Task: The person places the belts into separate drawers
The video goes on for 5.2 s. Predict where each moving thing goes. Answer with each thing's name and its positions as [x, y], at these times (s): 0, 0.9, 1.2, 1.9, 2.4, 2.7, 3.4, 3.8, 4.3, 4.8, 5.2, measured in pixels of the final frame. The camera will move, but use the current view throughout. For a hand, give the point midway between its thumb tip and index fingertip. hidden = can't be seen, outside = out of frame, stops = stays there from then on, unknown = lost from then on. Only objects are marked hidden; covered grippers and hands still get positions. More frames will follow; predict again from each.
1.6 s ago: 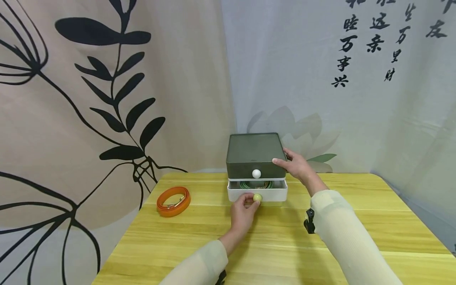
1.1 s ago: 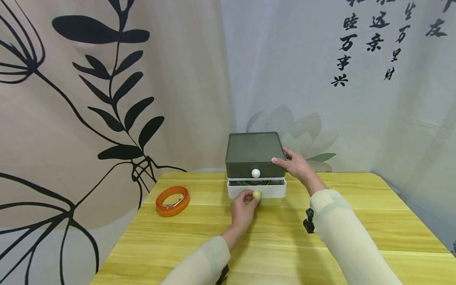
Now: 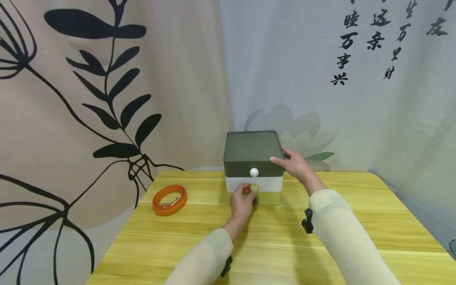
yellow-green drawer with gray knob: [262, 199] [262, 199] [262, 199] [262, 199] [262, 199] [257, 198] [255, 197] [253, 200] [254, 203] [255, 206] [255, 207]
left hand: [250, 189] [248, 191] [247, 195] [250, 201] [251, 201] [251, 201] [250, 201] [251, 203] [252, 208] [252, 212] [253, 216]

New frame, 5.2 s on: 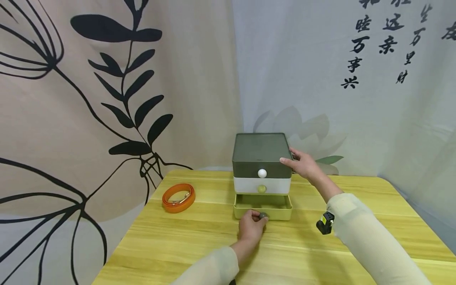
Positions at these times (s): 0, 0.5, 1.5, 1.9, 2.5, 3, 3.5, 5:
left hand: [260, 217] [260, 222] [260, 229] [261, 233] [261, 236] [257, 234] [251, 223] [207, 192]

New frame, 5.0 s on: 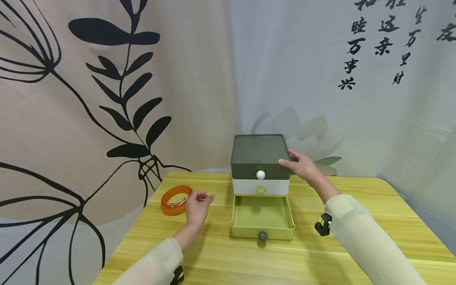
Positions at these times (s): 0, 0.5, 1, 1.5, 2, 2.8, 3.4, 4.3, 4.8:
left hand: [206, 194] [191, 191] [178, 191] [171, 195] [166, 201] [168, 205] [169, 206] [170, 209] [171, 211]

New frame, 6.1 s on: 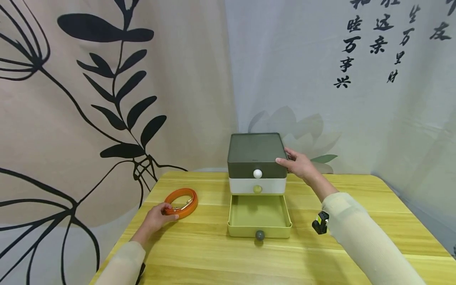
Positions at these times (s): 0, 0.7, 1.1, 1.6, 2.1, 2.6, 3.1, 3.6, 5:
coiled orange belt: [180, 203] [181, 203] [184, 200] [190, 197] [203, 198] [214, 200] [222, 203] [230, 208] [251, 213]
left hand: [172, 213] [173, 214] [175, 210] [180, 208] [190, 208] [198, 211] [206, 214] [213, 217] [235, 221]

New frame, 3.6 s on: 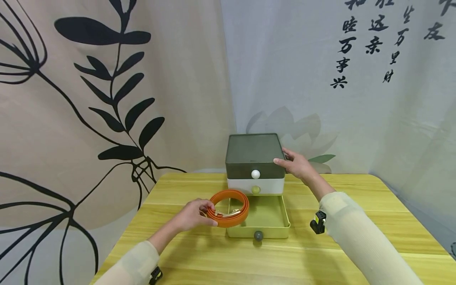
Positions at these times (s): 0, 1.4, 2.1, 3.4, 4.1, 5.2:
coiled orange belt: [228, 208] [249, 213] [254, 213] [257, 212] stops
left hand: [212, 218] [233, 222] [239, 219] [242, 219] [244, 219] [242, 207]

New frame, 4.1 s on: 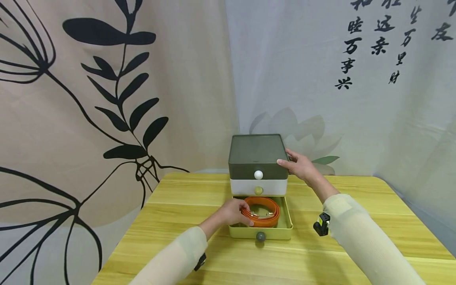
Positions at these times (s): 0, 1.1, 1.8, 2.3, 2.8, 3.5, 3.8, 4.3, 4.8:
left hand: [247, 219] [244, 207] [244, 212] [246, 222] [248, 230] [255, 238] stops

